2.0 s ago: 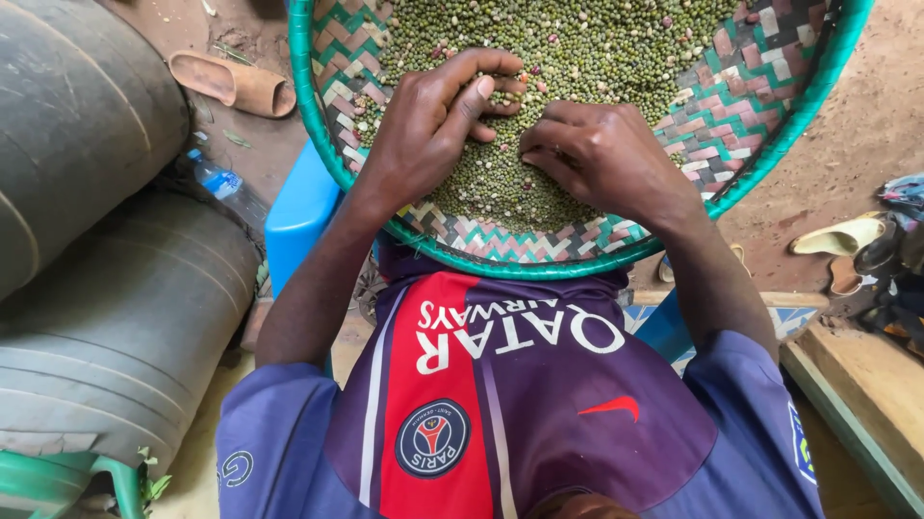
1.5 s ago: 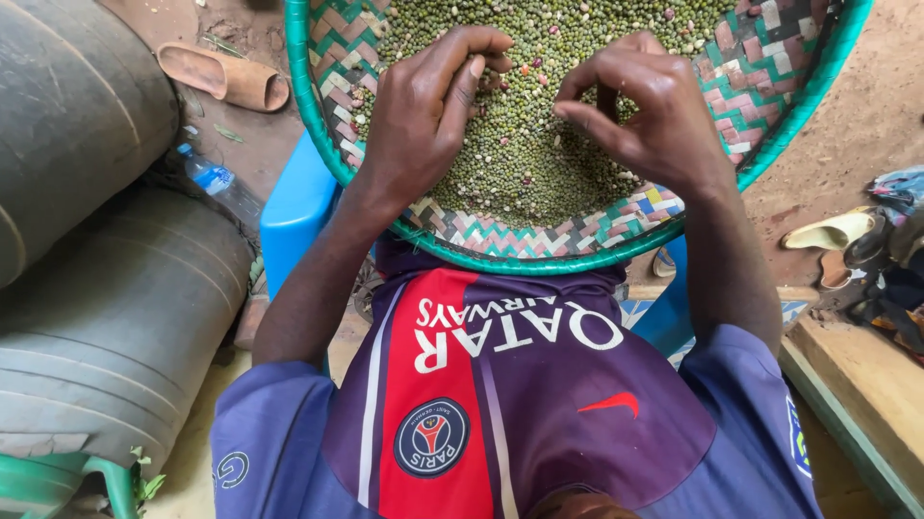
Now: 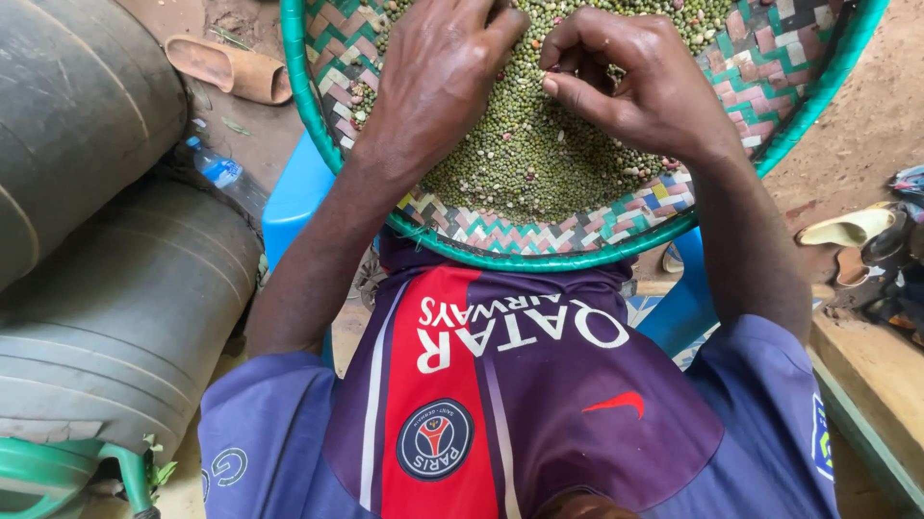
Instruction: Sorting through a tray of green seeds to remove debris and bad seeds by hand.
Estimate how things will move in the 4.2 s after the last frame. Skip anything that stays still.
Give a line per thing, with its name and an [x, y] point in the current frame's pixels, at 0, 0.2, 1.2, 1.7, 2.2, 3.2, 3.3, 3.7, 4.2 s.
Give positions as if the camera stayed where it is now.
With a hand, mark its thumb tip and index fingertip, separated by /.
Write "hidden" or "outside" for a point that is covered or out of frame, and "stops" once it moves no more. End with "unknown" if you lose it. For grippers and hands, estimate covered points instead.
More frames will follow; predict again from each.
left hand: [506, 45]/[498, 35] [502, 35]/[496, 36] [489, 69]/[486, 56] [499, 56]/[491, 48] [475, 30]/[480, 23] [492, 40]/[486, 31] [496, 27]/[483, 17] [489, 18]/[484, 55] [482, 11]/[493, 48]
right hand: [541, 76]/[551, 73] [549, 80]/[558, 71] [576, 70]/[598, 72] [569, 70]/[582, 73] [508, 86]/[504, 56] [505, 107]/[512, 96] [494, 120]/[496, 93] [486, 114]/[487, 91] [482, 113]/[486, 95]

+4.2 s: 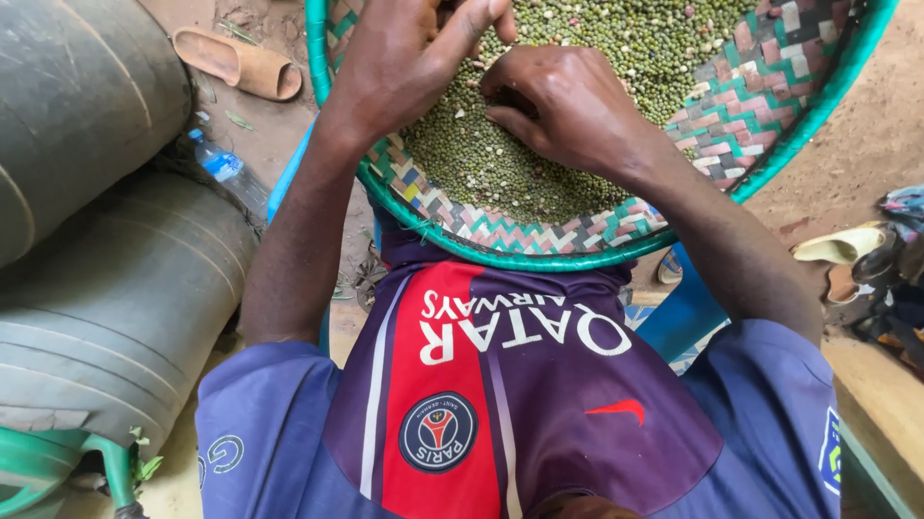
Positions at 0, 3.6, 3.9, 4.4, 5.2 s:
right hand: [487, 110]/[492, 92] [585, 70]/[552, 94] [638, 36]/[593, 54] [542, 168]/[520, 153] [672, 24]/[696, 17]

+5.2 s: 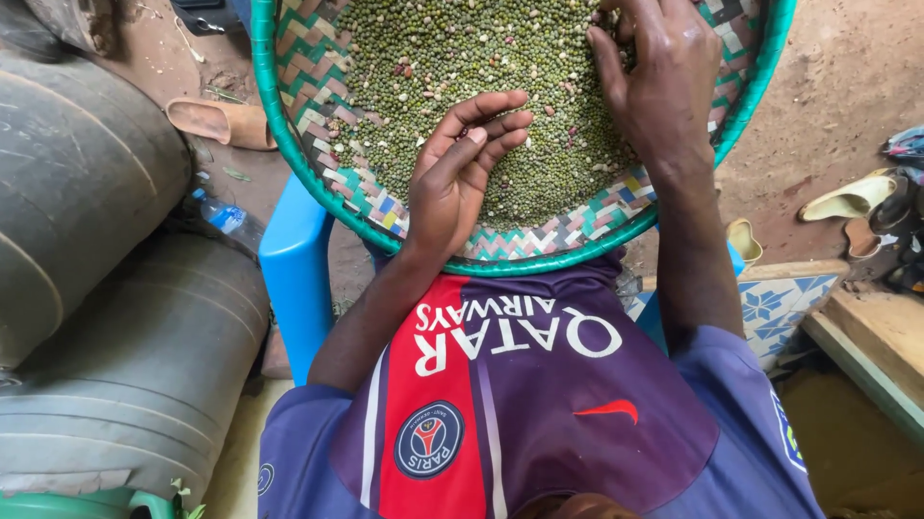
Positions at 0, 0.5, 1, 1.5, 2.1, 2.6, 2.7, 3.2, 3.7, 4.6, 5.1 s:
pile of green seeds: [498, 69] [498, 69] [498, 69] [477, 75] [444, 64] [442, 84] [469, 76] [452, 107] stops
left hand: [482, 133]/[503, 102] [483, 126]/[507, 101] [427, 115]/[456, 95] [353, 79]/[393, 118] [320, 71]/[359, 110] [329, 73]/[363, 111] [323, 72]/[356, 112] [424, 106]/[387, 155] [414, 102]/[375, 148] [379, 81]/[425, 121] [336, 66]/[366, 108]
right hand: [593, 23]/[612, 14] [512, 124]/[517, 125] [519, 222]/[521, 206] [507, 140]/[494, 85] [462, 151]/[436, 112] [481, 114]/[450, 84] [493, 162]/[460, 154] [470, 52]/[469, 30] [484, 45]/[488, 30] [411, 121]/[420, 106] [445, 176]/[445, 169]

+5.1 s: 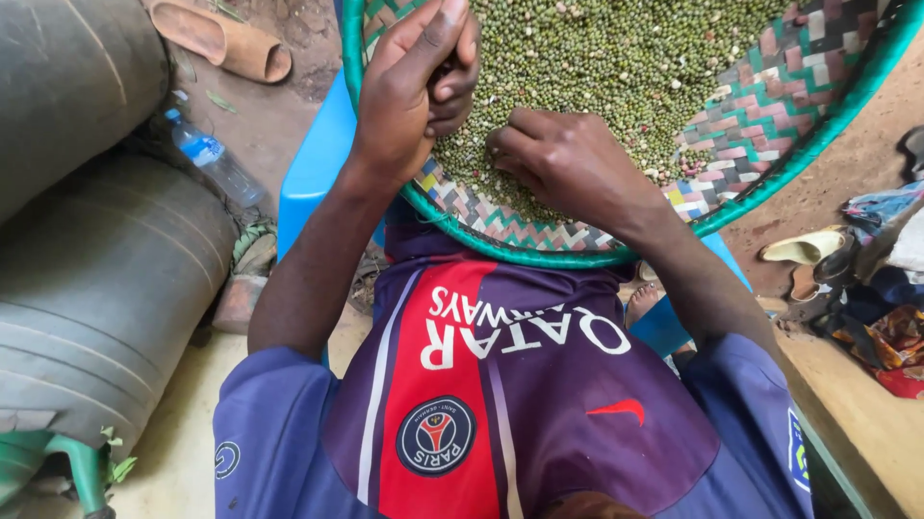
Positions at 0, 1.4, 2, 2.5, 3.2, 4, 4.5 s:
pile of green seeds: [570, 72] [545, 77] [569, 61] [580, 71] [544, 84] stops
left hand: [454, 7]/[465, 64] [477, 32]/[508, 36] [456, 18]/[490, 43] [456, 19]/[479, 68] [468, 23]/[487, 70] [481, 36]/[499, 76] [529, 81]/[536, 110]
right hand: [499, 156]/[502, 149] [538, 50]/outside [593, 163]/[577, 128] [527, 163]/[506, 135] [566, 88]/[573, 73] [555, 64]/[570, 31] [525, 109]/[529, 91]

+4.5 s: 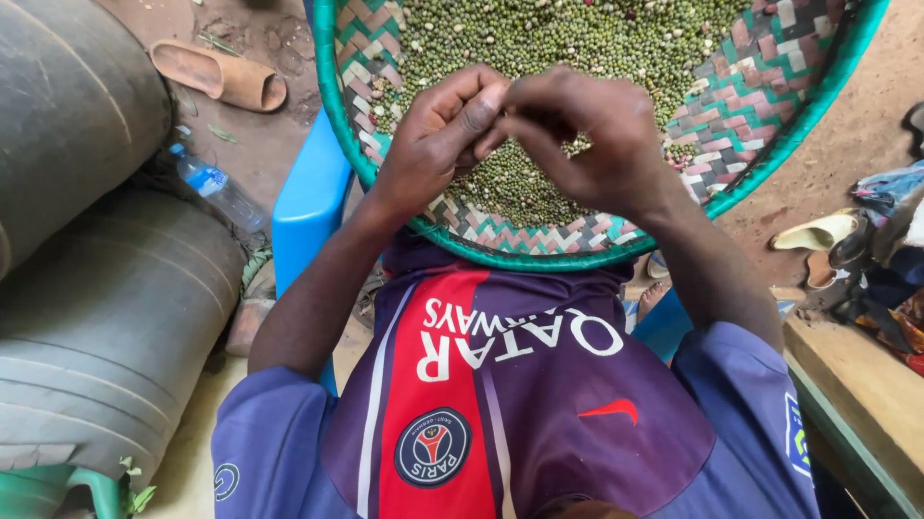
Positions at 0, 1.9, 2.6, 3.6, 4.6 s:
pile of green seeds: [541, 46] [618, 55] [556, 83] [552, 98] [533, 109]
left hand: [499, 95]/[510, 122] [470, 76]/[464, 139] [399, 42]/[423, 100] [413, 45]/[436, 96] [419, 47]/[439, 95]
right hand: [499, 122]/[501, 104] [454, 48]/[449, 23] [540, 208]/[513, 187] [620, 144]/[635, 52] [546, 76]/[561, 1]

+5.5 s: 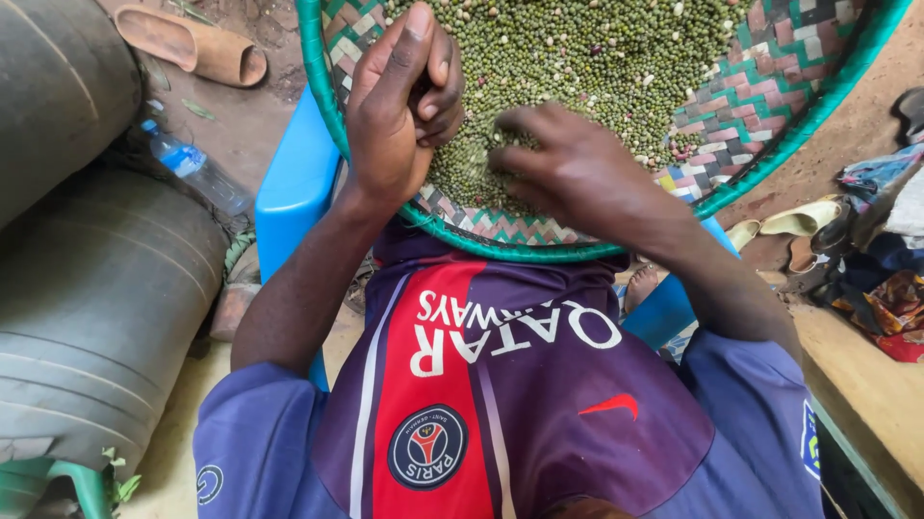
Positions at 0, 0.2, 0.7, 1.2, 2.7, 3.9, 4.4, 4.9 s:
handful of reddish reject beans: hidden hidden hidden hidden [464, 72] [423, 41] hidden hidden
pile of green seeds: [556, 72] [534, 88] stops
left hand: [418, 22]/[438, 77] [423, 20]/[438, 76] [433, 20]/[453, 79] [454, 32]/[484, 41] [487, 92]/[516, 30] [442, 38]/[468, 19] [446, 41]/[475, 36] [450, 43]/[481, 39]
right hand: [509, 185]/[497, 164] [608, 51]/[607, 49] [603, 60]/[608, 67] [542, 56]/[546, 47] [588, 26]/[560, 18] [656, 110]/[615, 97] [679, 135]/[677, 125] [662, 162]/[664, 145]

